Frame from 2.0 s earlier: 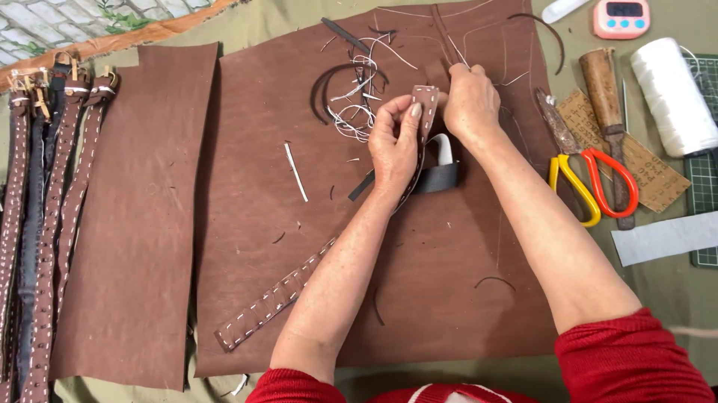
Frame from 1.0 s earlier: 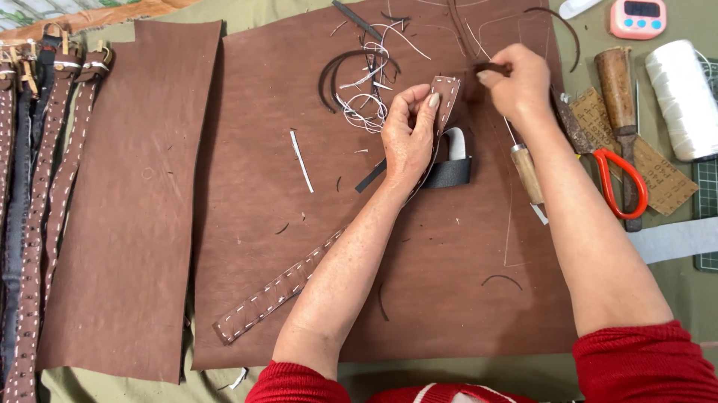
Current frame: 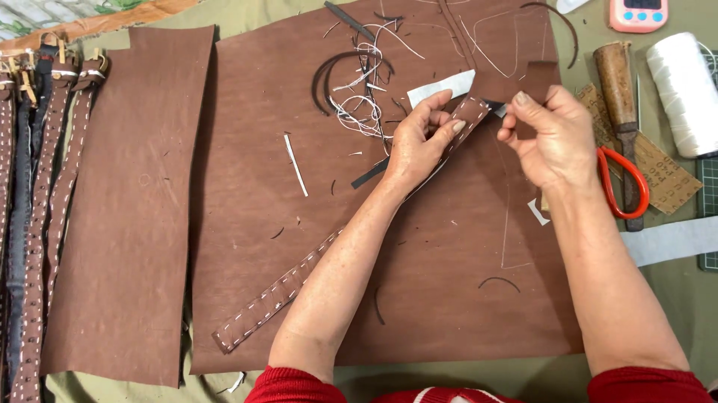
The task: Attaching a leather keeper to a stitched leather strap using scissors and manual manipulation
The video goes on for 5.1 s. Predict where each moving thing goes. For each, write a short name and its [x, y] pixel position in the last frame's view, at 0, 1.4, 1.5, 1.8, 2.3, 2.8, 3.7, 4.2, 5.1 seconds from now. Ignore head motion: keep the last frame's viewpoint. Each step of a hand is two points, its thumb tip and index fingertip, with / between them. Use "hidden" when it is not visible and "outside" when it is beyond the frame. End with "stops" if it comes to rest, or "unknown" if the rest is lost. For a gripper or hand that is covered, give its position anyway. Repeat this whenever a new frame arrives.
longer plain brown leather strip: [540, 83] [518, 85] [518, 88] [507, 92] [508, 91] [479, 130] [475, 115] [515, 132] hidden
short brown leather rectangle: hidden hidden hidden hidden hidden hidden [484, 173] [484, 173] [495, 124]
curled black leather strip: [492, 107] [498, 91] stops
left hand: [461, 123]/[449, 95] [454, 119]/[455, 105] [453, 115]/[455, 103] [457, 120]/[460, 105] [458, 121]/[456, 106] [441, 111]/[443, 97] [467, 122]/[460, 105] [454, 115]/[452, 101] [467, 129]/[470, 115]
right hand: [515, 97]/[528, 97] [510, 98]/[517, 100] [512, 97]/[518, 99] [501, 103]/[506, 95] [500, 104]/[505, 98] [476, 143]/[483, 150] [482, 117]/[483, 131] [509, 127]/[532, 95] [513, 110]/[508, 95]

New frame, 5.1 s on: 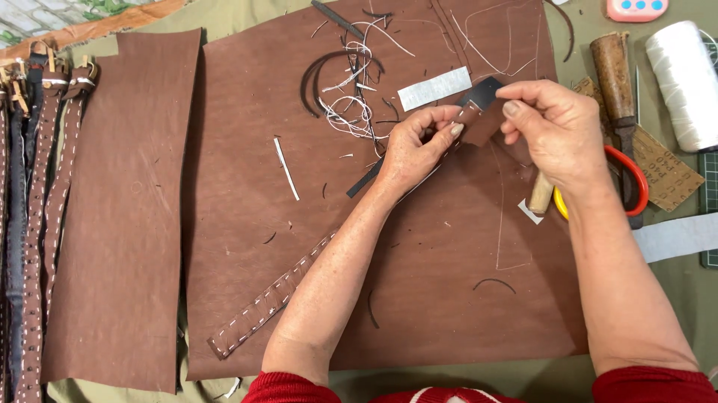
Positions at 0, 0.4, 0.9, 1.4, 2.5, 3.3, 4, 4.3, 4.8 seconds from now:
short brown leather rectangle: [486, 122] [484, 115] [484, 115] [480, 121] [471, 115] [468, 115] [468, 116] [464, 115] [462, 111]
right hand: [504, 108]/[499, 92] [506, 94]/[507, 88] [500, 97]/[512, 90] [494, 101]/[489, 102] [464, 123]/[464, 117] [466, 123]/[466, 116] [463, 125]/[465, 120] [499, 104]/[493, 91] [495, 141]/[514, 124]

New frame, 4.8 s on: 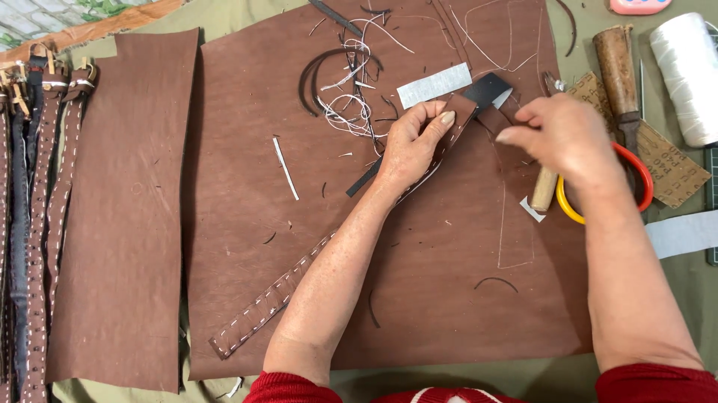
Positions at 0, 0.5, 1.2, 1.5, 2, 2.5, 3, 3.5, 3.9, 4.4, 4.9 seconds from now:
longer plain brown leather strip: [503, 132] [514, 125] [464, 126] [465, 123] [463, 125] [463, 125] [459, 127] [460, 122] [464, 119] [464, 121] [451, 117]
short brown leather rectangle: [461, 109] [463, 110] [471, 108] [477, 111] [476, 111] [476, 112] [470, 107] [474, 108] stops
left hand: [449, 115]/[450, 120] [449, 118]/[454, 118] [450, 122]/[458, 118] [461, 124]/[464, 116] [460, 122]/[462, 114] [458, 124]/[461, 114] [442, 126]/[456, 112] [457, 129]/[459, 112] [458, 120]/[459, 112] [458, 126]/[462, 115] [461, 122]/[463, 119]
right hand: [495, 138]/[515, 120] [505, 121]/[509, 111] [470, 132]/[494, 98] [463, 128]/[479, 106] [464, 128]/[473, 111] [463, 127]/[482, 120] [475, 131]/[490, 115] [469, 123]/[490, 113] [467, 125]/[488, 108] [466, 127]/[480, 105] [467, 129]/[480, 103]

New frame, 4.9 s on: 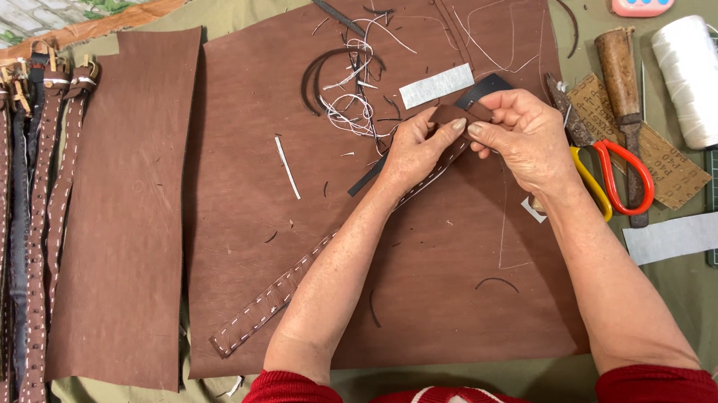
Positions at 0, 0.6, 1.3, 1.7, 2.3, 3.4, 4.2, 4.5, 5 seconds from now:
brown leather strap with white stitching: [335, 238] [338, 237] [349, 231] [350, 231] [345, 232] [338, 240] [333, 243] [340, 238] [346, 232]
longer plain brown leather strip: [453, 116] [449, 112] [462, 115] [464, 114] [467, 118] [470, 120] [473, 128] [472, 121] [470, 122]
left hand: [464, 122]/[466, 119] [458, 118]/[460, 115] [453, 113]/[441, 113] [451, 113]/[449, 99] [475, 128]/[466, 109] [459, 115]/[459, 110] [468, 121]/[471, 117] [462, 120]/[459, 112] [474, 124]/[465, 106]
right hand: [469, 129]/[483, 103] [467, 126]/[473, 106] [473, 120]/[477, 114] [471, 122]/[474, 113] [471, 123]/[474, 112] [481, 120]/[482, 111] [476, 126]/[485, 117] [481, 124]/[477, 113] [479, 119]/[478, 116]

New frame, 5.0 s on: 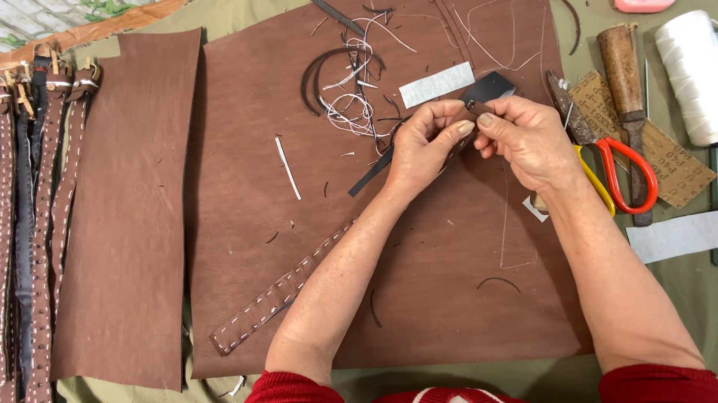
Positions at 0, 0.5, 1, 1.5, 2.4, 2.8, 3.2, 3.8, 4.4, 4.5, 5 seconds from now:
brown leather strap with white stitching: [347, 232] [345, 231] [335, 240] [339, 237] [336, 240] [335, 240] [336, 240] [337, 240] [339, 237] [338, 238] [333, 243]
longer plain brown leather strip: [471, 120] [469, 126] [467, 126] [468, 123] [484, 133] [485, 139] [484, 143] [441, 99] [437, 98] [438, 98] [446, 97]
left hand: [474, 122]/[465, 104] [461, 117]/[461, 112] [451, 105]/[455, 104] [469, 129]/[463, 115] [466, 125]/[461, 113] [468, 126]/[462, 115] [471, 131]/[467, 113] [445, 116]/[447, 133] [442, 114]/[449, 125] [442, 115]/[449, 126] [450, 121]/[460, 121]
right hand: [480, 117]/[478, 114] [475, 119]/[474, 114] [477, 120]/[476, 114] [475, 120]/[473, 110] [487, 104]/[482, 94] [484, 113]/[483, 97] [474, 125]/[474, 109] stops

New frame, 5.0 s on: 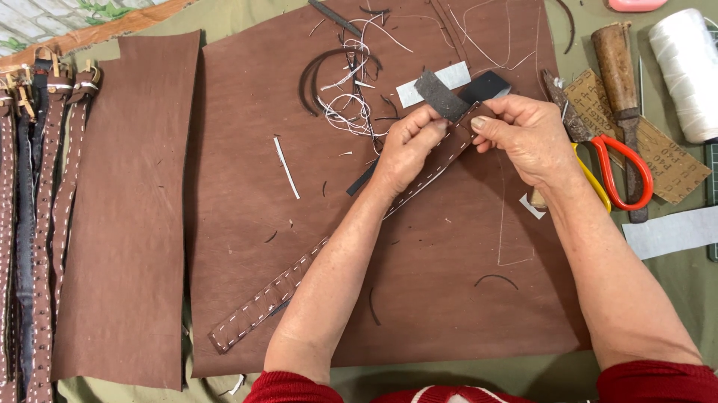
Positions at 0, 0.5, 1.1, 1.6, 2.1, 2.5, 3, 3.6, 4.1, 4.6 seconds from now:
brown leather strap with white stitching: [331, 242] [332, 241] [341, 233] [348, 228] [345, 229] [340, 233] [337, 235] [331, 241] stops
longer plain brown leather strip: [442, 96] [466, 129] [479, 145] [485, 136] [471, 127] [465, 119] [465, 121] [468, 126] stops
short brown leather rectangle: hidden [479, 111] [479, 112] [477, 110] [475, 109] [464, 102] [463, 101] [471, 109] stops
left hand: [446, 120]/[455, 120] [458, 121]/[459, 108] [466, 125]/[460, 108] [465, 119]/[458, 105] [466, 119]/[457, 103] [457, 112]/[447, 98] [452, 112]/[444, 97] [461, 119]/[459, 104] stops
right hand: [474, 122]/[475, 108] [473, 120]/[474, 108] [473, 126]/[473, 110] [481, 101]/[469, 102] [470, 123]/[467, 104] [478, 120]/[479, 109] [477, 124]/[479, 113] [472, 119]/[475, 104] stops

